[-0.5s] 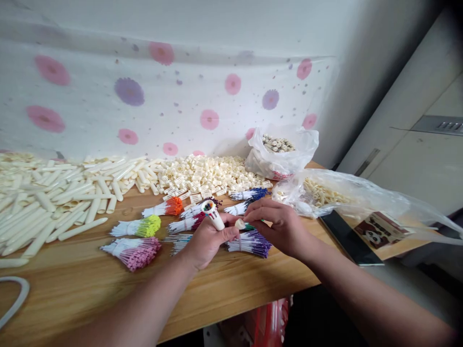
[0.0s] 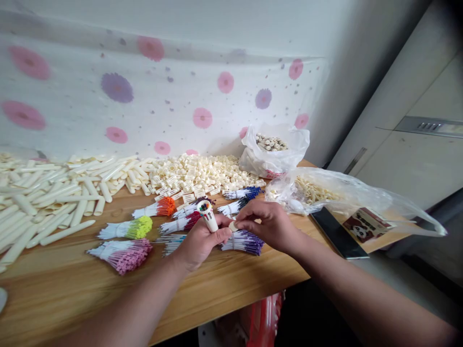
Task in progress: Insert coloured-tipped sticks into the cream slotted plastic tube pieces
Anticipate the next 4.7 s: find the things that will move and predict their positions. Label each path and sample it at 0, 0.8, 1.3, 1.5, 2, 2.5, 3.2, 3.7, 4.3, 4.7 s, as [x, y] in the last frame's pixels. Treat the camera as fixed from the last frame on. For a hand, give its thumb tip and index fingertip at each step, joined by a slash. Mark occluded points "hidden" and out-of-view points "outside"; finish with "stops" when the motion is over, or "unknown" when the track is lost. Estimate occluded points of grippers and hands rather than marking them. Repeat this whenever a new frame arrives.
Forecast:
cream slotted tube filled with coloured sticks: [208, 216] [213, 218] [214, 220] [220, 221] [213, 217] [216, 216] [215, 223] [219, 225] [218, 229] [221, 229]
small cream end cap: [233, 227] [233, 227] [234, 228] [234, 222] [234, 227] [232, 224] [234, 208] [238, 231] [229, 238] [233, 234]
left hand: [233, 229]/[234, 233] [236, 227]/[233, 235] [239, 232]/[236, 238] [238, 231]/[235, 239] [236, 229]/[234, 234] [237, 228]/[233, 238] [226, 220]/[228, 221] [220, 225]/[225, 225] [220, 228]/[226, 230] [223, 228]/[227, 231]
right hand: [238, 224]/[240, 225] [235, 221]/[243, 231] [234, 226]/[243, 233] [234, 226]/[244, 237] [237, 223]/[241, 230] [236, 220]/[240, 227] [244, 213]/[247, 218] [246, 239]/[246, 237] [241, 249]/[235, 252] [240, 242]/[240, 244]

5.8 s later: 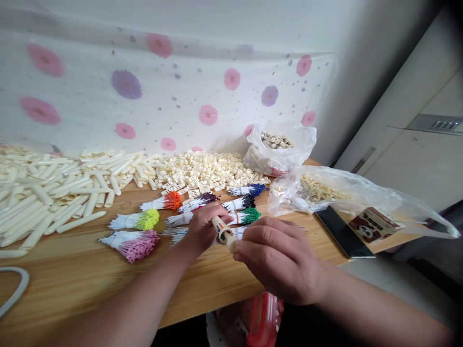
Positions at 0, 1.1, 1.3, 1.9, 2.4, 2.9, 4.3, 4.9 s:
cream slotted tube filled with coloured sticks: [221, 229] [236, 220] [236, 215] [232, 211] [228, 211] [231, 215] [230, 229] [233, 232]
small cream end cap: [231, 243] [251, 207] [250, 206] [247, 206] [242, 207] [243, 210] [254, 231] [244, 237]
left hand: [233, 216]/[229, 225] [242, 227]/[238, 228] [235, 218]/[228, 227] [229, 212]/[229, 211] [229, 213]/[225, 209] [232, 219]/[225, 227] [232, 234]/[242, 223] [233, 237]/[244, 228]
right hand: [242, 254]/[235, 252] [256, 205]/[258, 209] [257, 204]/[257, 207] [255, 205]/[252, 209] [249, 205]/[248, 211] [248, 207]/[248, 213] [267, 239]/[264, 242] [253, 246]/[251, 249]

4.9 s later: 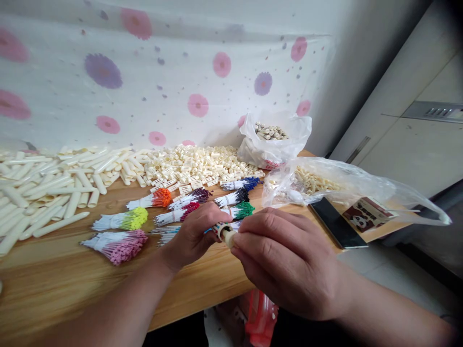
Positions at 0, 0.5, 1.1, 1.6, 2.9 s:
cream slotted tube filled with coloured sticks: [221, 231] [219, 223] [228, 215] [226, 213] hidden
small cream end cap: [230, 238] [228, 223] [234, 202] [233, 201] hidden
left hand: [221, 237]/[234, 225] [226, 231]/[228, 219] [236, 221]/[238, 226] [236, 218]/[236, 225] [219, 205]/[222, 203]
right hand: [240, 247]/[238, 251] [242, 222]/[236, 231] [239, 205]/[236, 201] [228, 215]/[227, 196] [294, 113]/[294, 115]

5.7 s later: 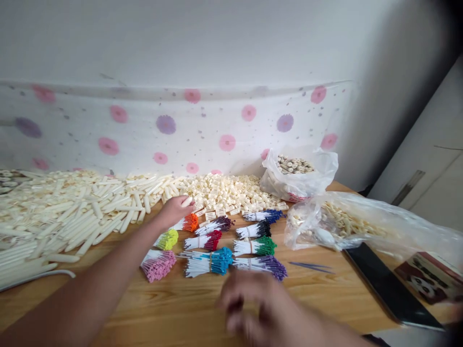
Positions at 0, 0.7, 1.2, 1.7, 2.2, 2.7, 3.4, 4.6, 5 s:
plain cream tube barrel: [187, 201] [223, 223] [240, 242] [249, 262] [254, 275] [251, 269] [244, 249] [250, 258] [177, 208]
cream slotted tube top: hidden [255, 231] [255, 235] [267, 263] [270, 272] [267, 265] [258, 244] [260, 256] [185, 199]
left hand: [195, 207]/[192, 208] [226, 220]/[228, 220] [246, 249]/[245, 250] [261, 272]/[248, 274] [262, 281]/[251, 281] [263, 273]/[250, 282] [249, 252]/[240, 258] [260, 264]/[250, 265] [189, 212]/[182, 215]
right hand: [234, 333]/[215, 322] [258, 237]/[263, 231] [258, 238]/[261, 235] [259, 229]/[250, 229] [256, 233]/[248, 237] [258, 224]/[250, 232] [254, 251]/[253, 243] [258, 238]/[266, 255] [211, 214]/[213, 216]

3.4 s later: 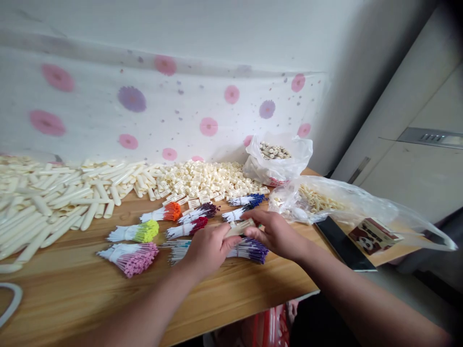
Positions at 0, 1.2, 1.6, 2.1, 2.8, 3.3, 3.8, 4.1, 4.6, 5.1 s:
plain cream tube barrel: [231, 232] [238, 240] [155, 197] [153, 202] [159, 212] [157, 214] [153, 214] [155, 224] [151, 229] [153, 224]
cream slotted tube top: [246, 226] [248, 236] [164, 186] [164, 192] [176, 203] [166, 200] [161, 203] [163, 226] [159, 234] [166, 226]
orange-tipped stick: hidden hidden hidden hidden [164, 223] [169, 212] [196, 196] [170, 217] [162, 225] [165, 214]
left hand: [237, 234]/[228, 241] [248, 243]/[237, 247] [169, 201]/[162, 205] [154, 214]/[152, 210] [166, 216]/[169, 214] [172, 218]/[170, 221] [167, 215]/[168, 215] [168, 224]/[163, 230] [166, 225]/[164, 229] [167, 231]/[165, 222]
right hand: [244, 232]/[241, 225] [246, 219]/[254, 235] [196, 200]/[198, 203] [169, 207]/[170, 208] [179, 213]/[179, 219] [175, 214]/[177, 207] [206, 200]/[195, 196] [180, 231]/[165, 229] [177, 236]/[158, 232] [179, 216]/[173, 214]

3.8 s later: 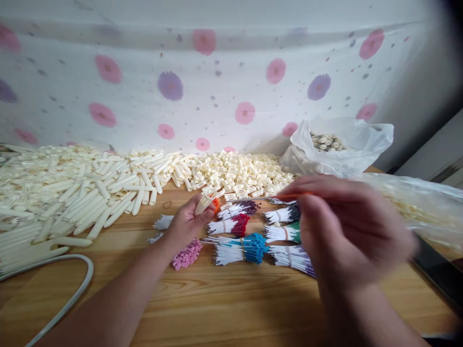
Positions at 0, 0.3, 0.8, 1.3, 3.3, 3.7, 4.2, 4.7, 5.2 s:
plain cream tube barrel: [200, 207] [204, 219] [201, 225] [202, 220] [167, 188] [162, 190] [171, 192] [204, 216] [200, 215]
cream slotted tube top: [207, 196] [212, 222] [210, 231] [215, 222] [167, 172] [161, 178] [173, 177] [221, 209] [207, 210]
orange-tipped stick: [279, 198] [249, 225] [239, 235] [233, 217] hidden hidden hidden hidden hidden
left hand: [215, 211]/[213, 209] [218, 221]/[211, 226] [216, 222]/[214, 227] [217, 229]/[212, 218] [181, 189]/[175, 193] [176, 191]/[173, 194] [180, 193]/[180, 195] [214, 223]/[209, 220] [217, 220]/[213, 224]
right hand: [291, 204]/[285, 199] [266, 249]/[250, 246] [257, 253]/[243, 250] [248, 220]/[244, 219] unknown

